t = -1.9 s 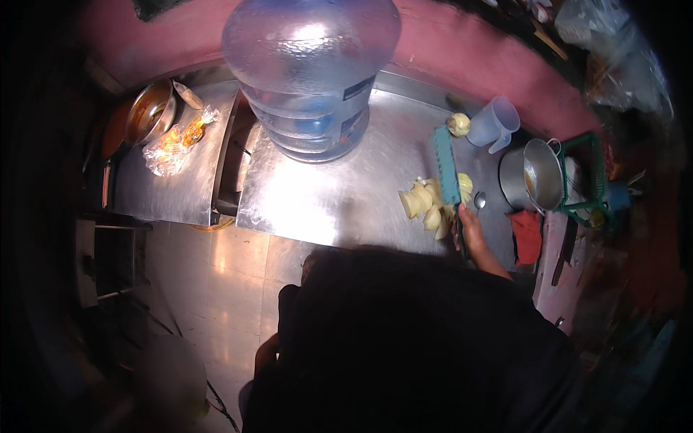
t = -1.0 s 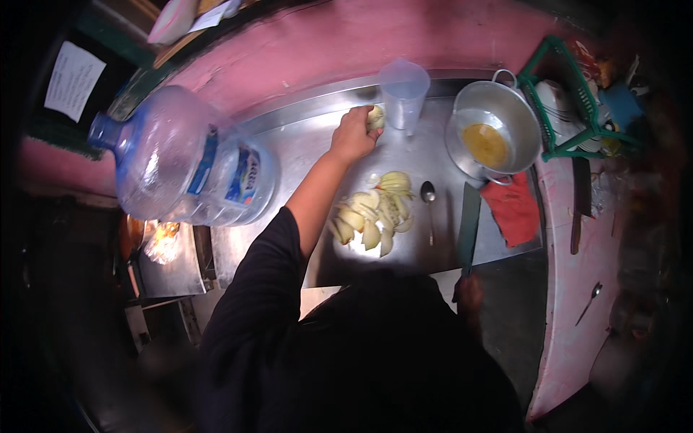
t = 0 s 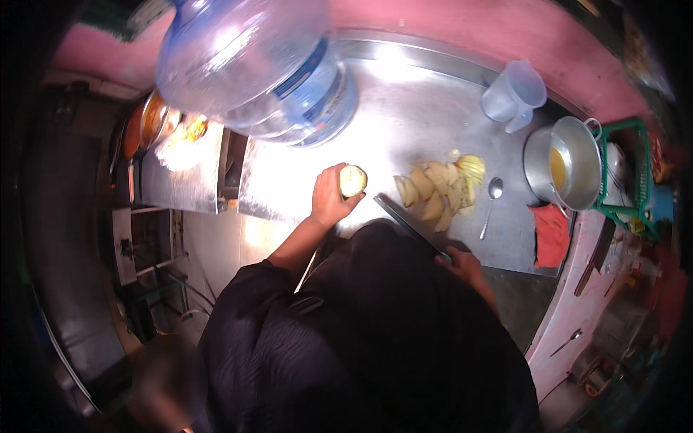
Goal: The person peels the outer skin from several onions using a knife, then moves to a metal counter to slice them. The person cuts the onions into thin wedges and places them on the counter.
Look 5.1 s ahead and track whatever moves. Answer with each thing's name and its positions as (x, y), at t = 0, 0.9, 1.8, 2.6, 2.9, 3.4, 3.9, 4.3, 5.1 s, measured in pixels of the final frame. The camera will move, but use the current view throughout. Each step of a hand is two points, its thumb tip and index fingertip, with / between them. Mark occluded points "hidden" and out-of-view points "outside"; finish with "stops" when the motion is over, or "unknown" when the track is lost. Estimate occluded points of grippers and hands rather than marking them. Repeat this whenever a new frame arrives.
teal-bladed knife: (414, 229) (395, 210) (400, 217) (395, 206) (395, 177) (442, 188) (416, 198) (413, 201) (402, 187)
peeled onion: (351, 181) (378, 208) (374, 204) (373, 209) (370, 204) (365, 197) (360, 189) (400, 200) (400, 202)
left hand: (361, 194)/(345, 166) (385, 213)/(374, 195) (382, 183)/(372, 163) (376, 206)/(381, 188) (375, 191)/(376, 172) (397, 196)/(408, 179) (354, 199)/(348, 180) (403, 200)/(401, 194) (402, 204)/(397, 201)
right hand: (438, 260)/(444, 254) (419, 246)/(433, 257) (409, 234)/(429, 243) (411, 223)/(419, 235) (420, 207)/(421, 219) (451, 228)/(445, 239) (428, 231)/(435, 229) (428, 235)/(438, 236) (416, 218)/(427, 219)

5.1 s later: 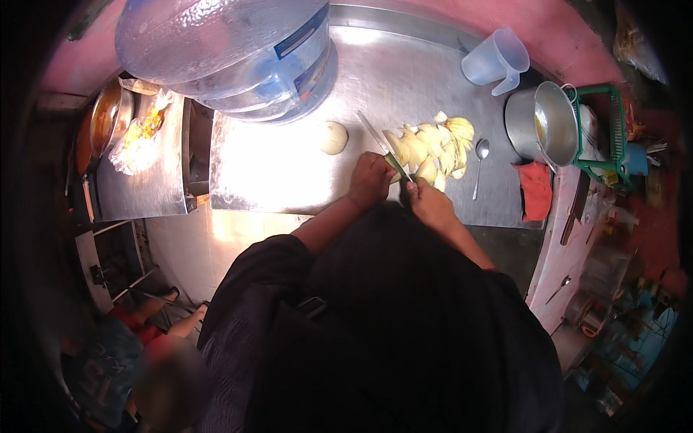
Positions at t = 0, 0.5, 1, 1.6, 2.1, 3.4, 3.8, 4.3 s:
teal-bladed knife: (390, 155) (390, 157) (392, 163) (397, 173) (395, 156) (385, 154) (381, 148) (389, 172)
left hand: (392, 173)/(388, 170) (391, 173)/(386, 172) (389, 176)/(384, 172) (389, 177)/(385, 173) (398, 167)/(394, 164) (383, 167)/(379, 166) (387, 169)/(385, 167) (345, 144)/(338, 122)
right hand: (410, 185)/(418, 184) (414, 189)/(422, 191) (418, 195)/(425, 199) (421, 205)/(427, 208) (418, 185)/(423, 192) (411, 187)/(416, 189) (402, 179)/(408, 184) (415, 200)/(415, 203)

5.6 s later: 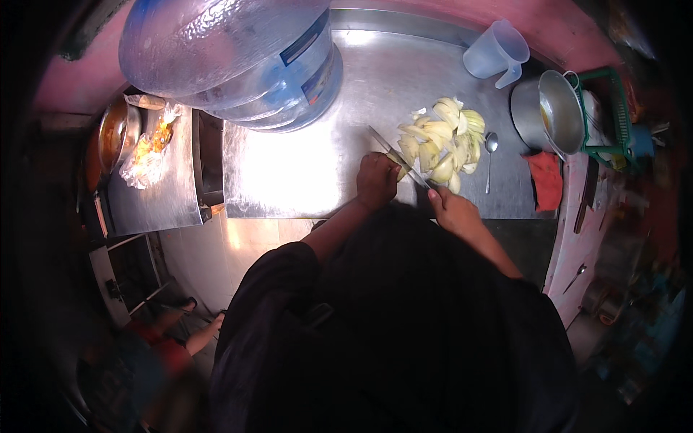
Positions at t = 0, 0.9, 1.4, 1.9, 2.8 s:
teal-bladed knife: (403, 163) (403, 172) (396, 166) (382, 148) (378, 153)
right hand: (431, 191)/(437, 196) (429, 201)/(440, 206) (424, 189)/(431, 196) (409, 172)/(414, 183) (407, 176)/(414, 181)

